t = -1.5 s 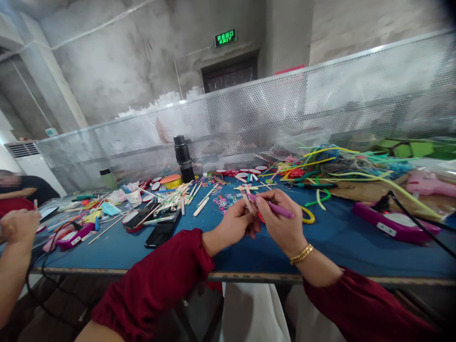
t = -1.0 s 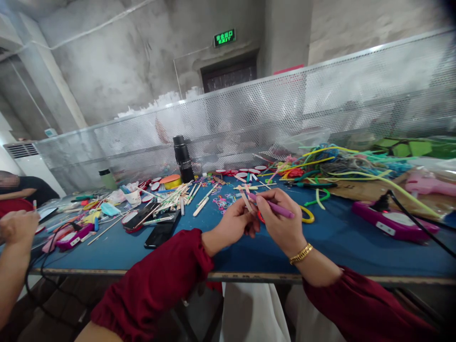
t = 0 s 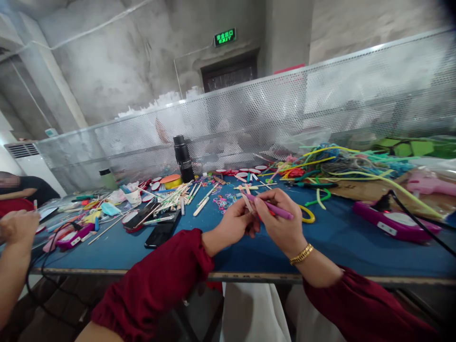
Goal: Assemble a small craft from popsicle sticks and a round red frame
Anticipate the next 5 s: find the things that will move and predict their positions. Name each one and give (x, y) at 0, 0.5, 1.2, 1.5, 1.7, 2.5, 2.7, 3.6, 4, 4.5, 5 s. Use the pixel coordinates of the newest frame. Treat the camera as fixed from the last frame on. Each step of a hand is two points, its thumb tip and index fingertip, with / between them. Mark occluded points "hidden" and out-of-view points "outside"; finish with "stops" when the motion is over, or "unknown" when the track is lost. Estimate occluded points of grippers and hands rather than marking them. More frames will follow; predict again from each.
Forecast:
right hand: (255, 198)/(258, 202) (253, 199)/(257, 203) (258, 196)/(260, 201) (253, 199)/(257, 203) (253, 199)/(257, 203) (251, 200)/(256, 204) (256, 197)/(259, 202) (254, 199)/(257, 203) (253, 199)/(257, 203) (254, 199)/(257, 204) (259, 197)/(255, 193)

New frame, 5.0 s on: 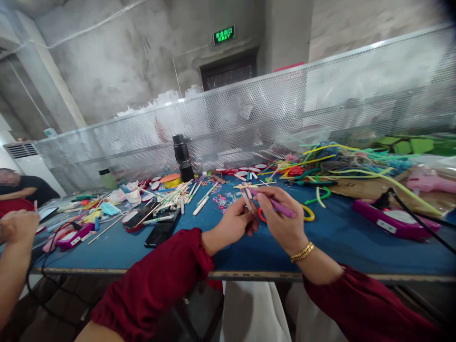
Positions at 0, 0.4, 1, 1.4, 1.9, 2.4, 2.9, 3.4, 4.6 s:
right hand: (259, 195)/(255, 191) (262, 193)/(262, 199) stops

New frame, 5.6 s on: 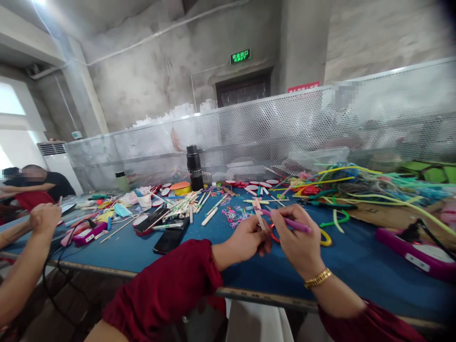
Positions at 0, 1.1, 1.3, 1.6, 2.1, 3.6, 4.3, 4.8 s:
purple marker pen: (287, 221) (284, 215) (279, 219) (275, 220) stops
wooden popsicle stick: (260, 219) (258, 214) (258, 216) (257, 215) (254, 214) stops
left hand: (282, 231)/(270, 233) (278, 226)/(269, 229) (277, 224)/(273, 226) (277, 226)/(271, 232) (267, 216)/(262, 231) (265, 221)/(261, 227) stops
right hand: (273, 210)/(276, 219) (271, 208)/(269, 205) (263, 213)/(265, 207) (260, 217)/(262, 211) (257, 216)/(258, 211) (263, 210)/(263, 212) stops

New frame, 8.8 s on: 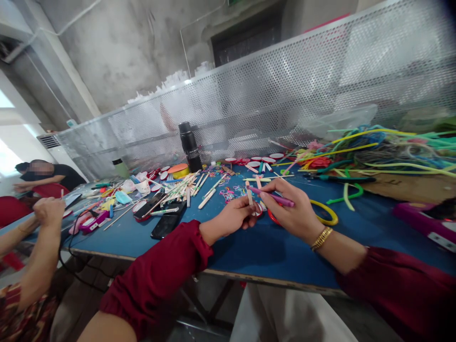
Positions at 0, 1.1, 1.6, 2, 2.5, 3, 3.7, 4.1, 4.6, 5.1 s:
wooden popsicle stick: (250, 197) (251, 195) (248, 193) (247, 191) (244, 188) (244, 188) (248, 194) stops
left hand: (265, 206)/(258, 210) (265, 206)/(259, 210) (258, 201)/(256, 206) (261, 200)/(255, 205) (258, 198)/(253, 203) (257, 196)/(253, 201) (263, 203)/(256, 206) (264, 204)/(258, 208) stops
right hand: (263, 192)/(263, 196) (266, 193)/(265, 195) (265, 192)/(259, 188) (265, 192)/(259, 188) (264, 194)/(258, 190) (262, 195)/(257, 192) (261, 195)/(255, 191) (260, 196)/(258, 197) stops

